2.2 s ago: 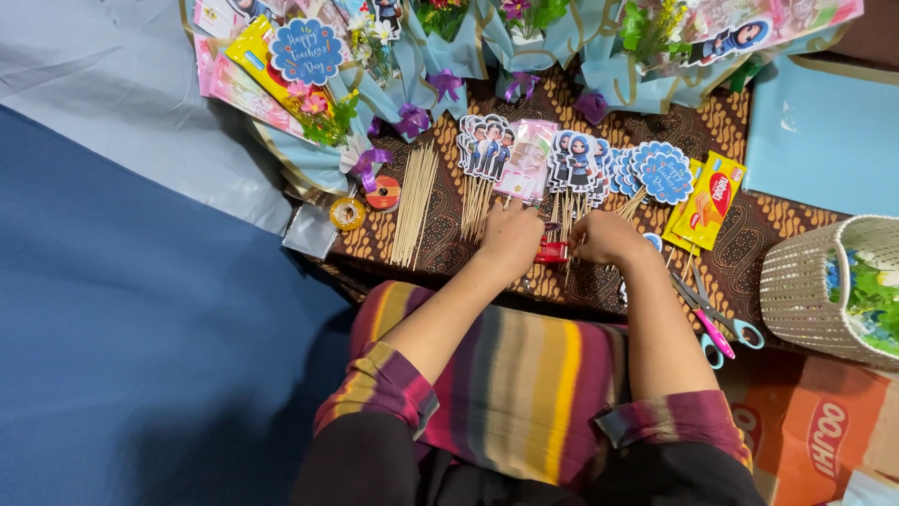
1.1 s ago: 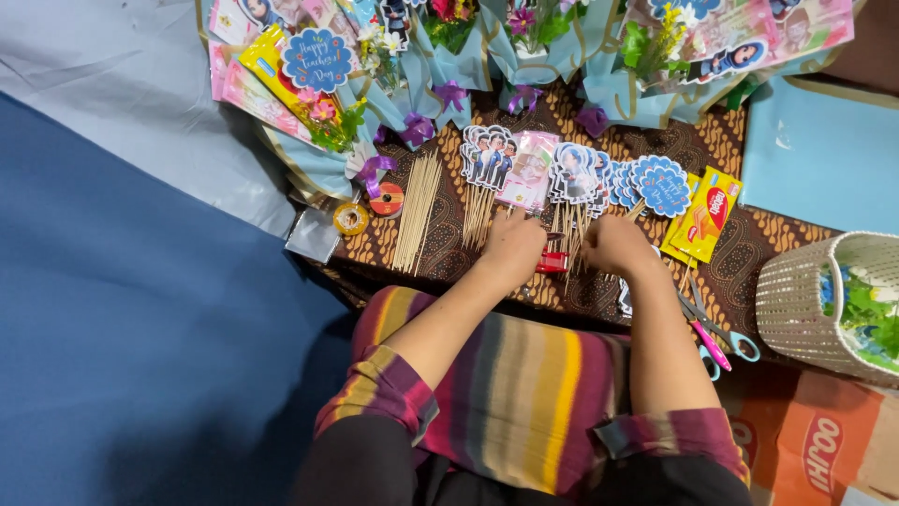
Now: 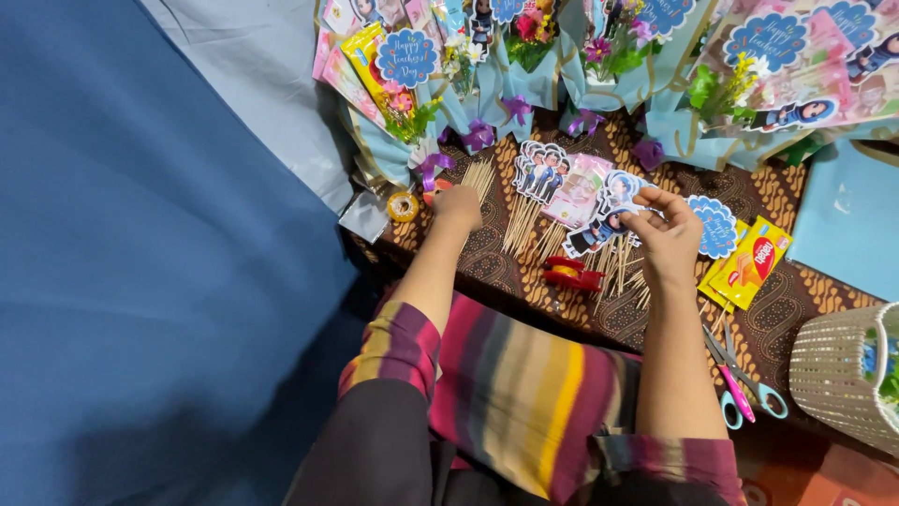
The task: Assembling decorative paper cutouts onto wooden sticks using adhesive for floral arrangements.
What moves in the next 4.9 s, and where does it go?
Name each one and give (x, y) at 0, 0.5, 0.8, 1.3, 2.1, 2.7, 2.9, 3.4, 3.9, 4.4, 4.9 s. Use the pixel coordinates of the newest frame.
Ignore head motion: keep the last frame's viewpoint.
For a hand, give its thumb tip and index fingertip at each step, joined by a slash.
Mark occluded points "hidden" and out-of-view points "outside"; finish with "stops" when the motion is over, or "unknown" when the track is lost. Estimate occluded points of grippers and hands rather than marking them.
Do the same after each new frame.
paper cutout of a woman in a blue hijab: (600, 232) (611, 236) (627, 242) (646, 241) (652, 221) (577, 181) (572, 173) (583, 170) (581, 162) (627, 221) (654, 250)
thin wooden skewer: hidden (480, 235) (545, 238) (600, 244) (592, 233) (658, 212) (632, 223) (613, 213) (600, 209) (611, 263) (626, 285)
left hand: (472, 220)/(469, 213) (492, 218)/(483, 217) (568, 225)/(575, 211) (638, 239)/(634, 242) (632, 220)/(624, 233) (571, 166)/(604, 184) (550, 144)/(600, 158) (565, 148)/(601, 139) (587, 156)/(589, 140) (634, 223)/(644, 206) (656, 248)/(674, 241)
right hand: (620, 214)/(645, 190) (628, 224)/(654, 197) (651, 226)/(678, 197) (671, 226)/(701, 196) (692, 242)/(697, 216) (691, 242)/(704, 220) (667, 245)/(679, 223) (630, 246)/(642, 220) (614, 252)/(624, 223) (681, 224)/(700, 201) (669, 242)/(700, 203)

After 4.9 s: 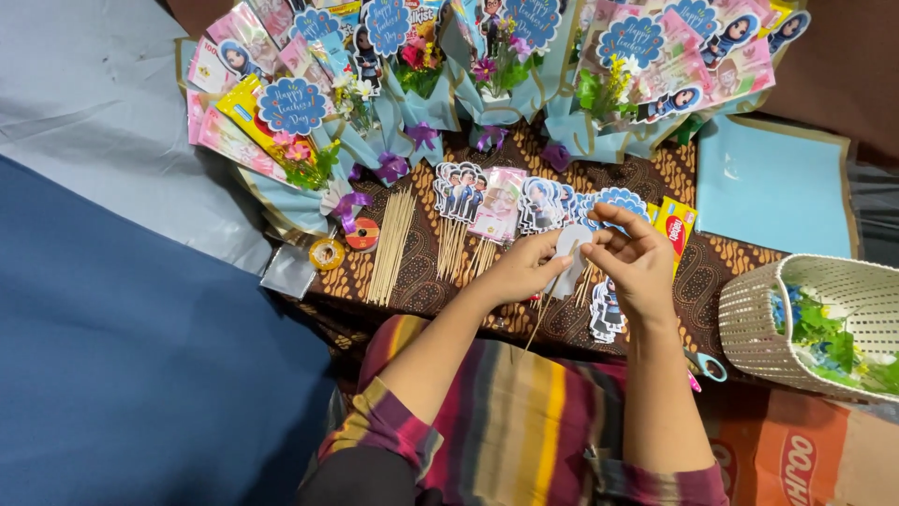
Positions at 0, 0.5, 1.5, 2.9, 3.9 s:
paper cutout of a woman in a blue hijab: (569, 260) (576, 262) (576, 261) (589, 254) (574, 237)
thin wooden skewer: (551, 299) (553, 302) (552, 300) (567, 302) (551, 268)
left hand: (570, 259)/(585, 249) (576, 259)/(593, 255) (578, 258)/(581, 266) (588, 269)/(601, 250) (568, 251)/(571, 237)
right hand: (581, 250)/(600, 208) (578, 248)/(600, 207) (577, 244)/(603, 204) (597, 236)/(626, 196) (605, 228)/(605, 225)

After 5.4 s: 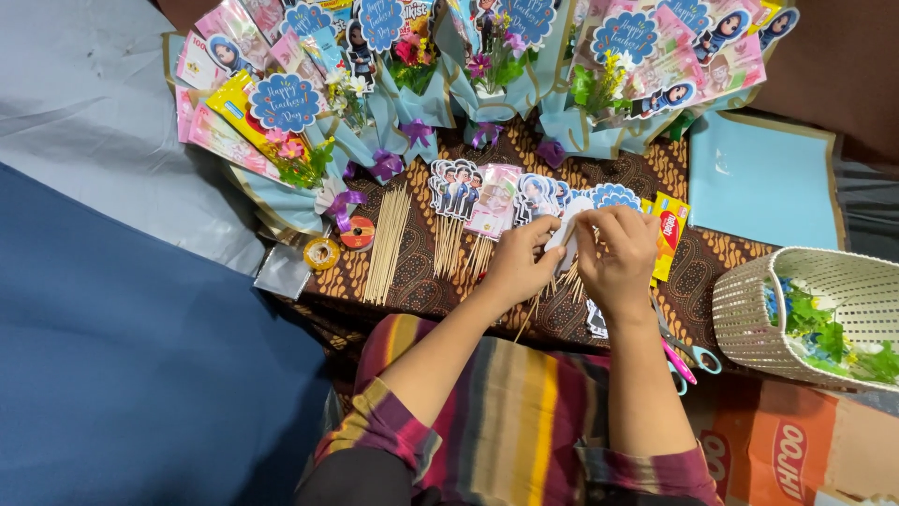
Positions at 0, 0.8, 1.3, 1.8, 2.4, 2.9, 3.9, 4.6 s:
paper cutout of a woman in a blue hijab: (569, 232) (584, 232) (569, 235) (562, 235) (558, 236) (555, 230) (520, 222) (525, 187)
thin wooden skewer: (546, 284) (560, 272) (550, 275) (545, 276) (544, 281) (549, 288) (513, 284) (514, 238)
left hand: (561, 248)/(567, 233) (583, 247)/(582, 238) (569, 227)/(564, 236) (563, 227)/(559, 232) (557, 235)/(542, 258) (555, 228)/(544, 251) (513, 196)/(510, 222) (520, 212)/(512, 222)
right hand: (581, 214)/(577, 219) (586, 222)/(589, 211) (569, 226)/(570, 227) (578, 223)/(567, 232) (571, 226)/(563, 247) (569, 222)/(559, 243) (518, 258)/(522, 260) (506, 249)/(507, 257)

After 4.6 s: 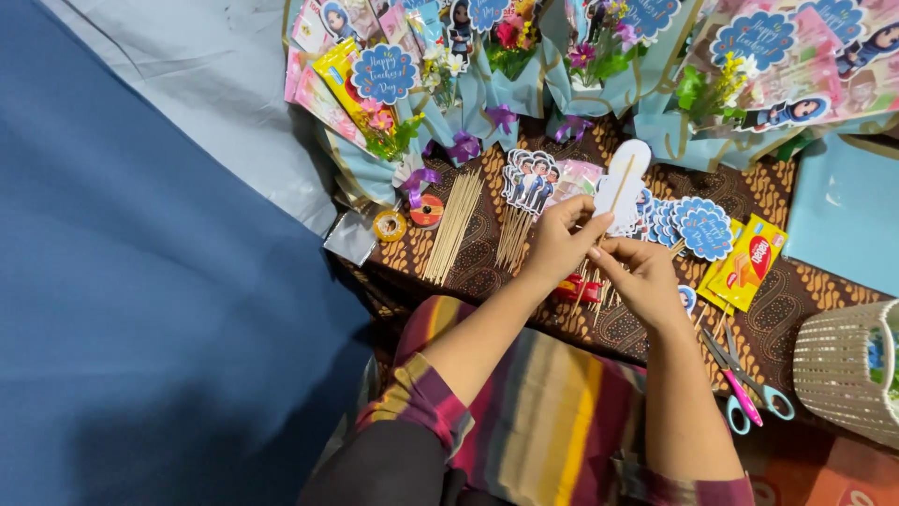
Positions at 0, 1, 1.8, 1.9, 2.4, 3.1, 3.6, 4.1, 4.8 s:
paper cutout of a woman in a blue hijab: (621, 187) (583, 248) (584, 248) (585, 249) (583, 249) (584, 250) (630, 213) (659, 214) (669, 227)
thin wooden skewer: (598, 239) (546, 259) (547, 258) (548, 258) (546, 258) (547, 258) (590, 229) (623, 241) (633, 247)
left hand: (610, 213)/(599, 222) (567, 293)/(561, 271) (565, 290)/(559, 268) (566, 291)/(559, 269) (566, 291)/(558, 269) (568, 292)/(559, 264) (589, 234)/(610, 235) (627, 241)/(636, 227) (643, 251)/(653, 235)
right hand: (588, 249)/(587, 257) (589, 293)/(589, 291) (607, 292)/(610, 292) (606, 293)/(610, 293) (607, 296)/(603, 295) (609, 294)/(609, 290) (648, 252)/(648, 245) (660, 239)/(663, 235) (673, 237)/(674, 238)

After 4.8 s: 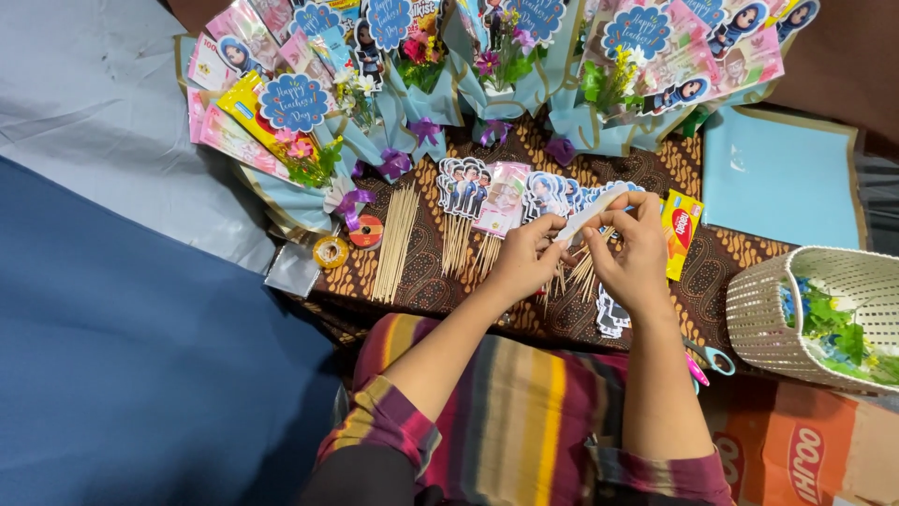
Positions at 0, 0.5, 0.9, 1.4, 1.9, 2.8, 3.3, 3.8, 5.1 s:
paper cutout of a woman in a blue hijab: (586, 218) (586, 215) (585, 212) (587, 212) (583, 210) (595, 207) (568, 216) (564, 218) (560, 212)
thin wooden skewer: (558, 242) (560, 241) (559, 239) (561, 239) (560, 241) (570, 239) (556, 256) (556, 260) (544, 258)
left hand: (568, 244)/(574, 227) (567, 246)/(573, 229) (565, 242)/(573, 227) (566, 243)/(575, 231) (566, 243)/(574, 229) (575, 241)/(580, 224) (566, 224)/(560, 232) (558, 227)/(555, 240) (550, 223)/(551, 234)
right hand: (589, 228)/(590, 229) (590, 222)/(590, 224) (590, 223)/(590, 225) (592, 221)/(593, 223) (591, 218)/(592, 220) (592, 219)/(633, 184) (563, 226)/(566, 239) (577, 224)/(564, 241) (562, 222)/(560, 237)

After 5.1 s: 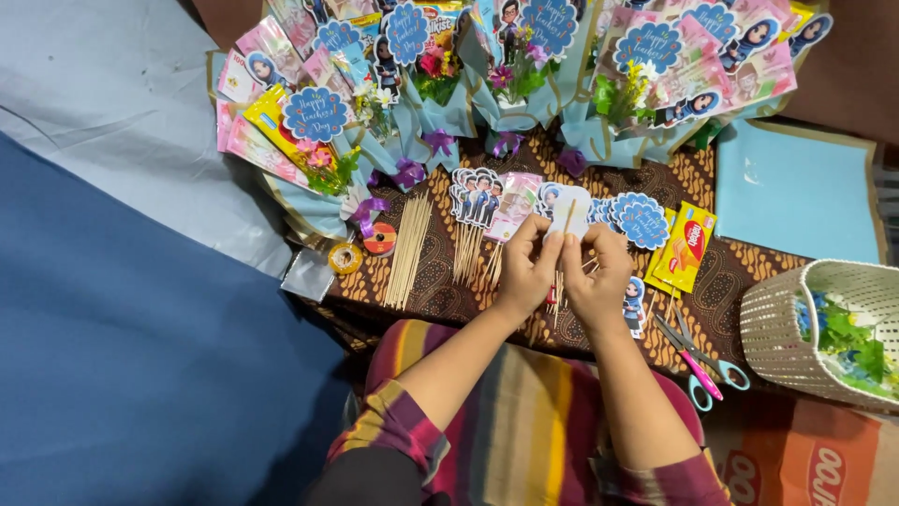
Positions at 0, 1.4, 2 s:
paper cutout of a woman in a blue hijab: (569, 221) (554, 206) (544, 203)
left hand: (560, 233)/(561, 243) (506, 211)/(503, 197) (506, 214)/(504, 202)
right hand: (572, 232)/(570, 247) (564, 259)/(567, 265) (566, 250)/(576, 266)

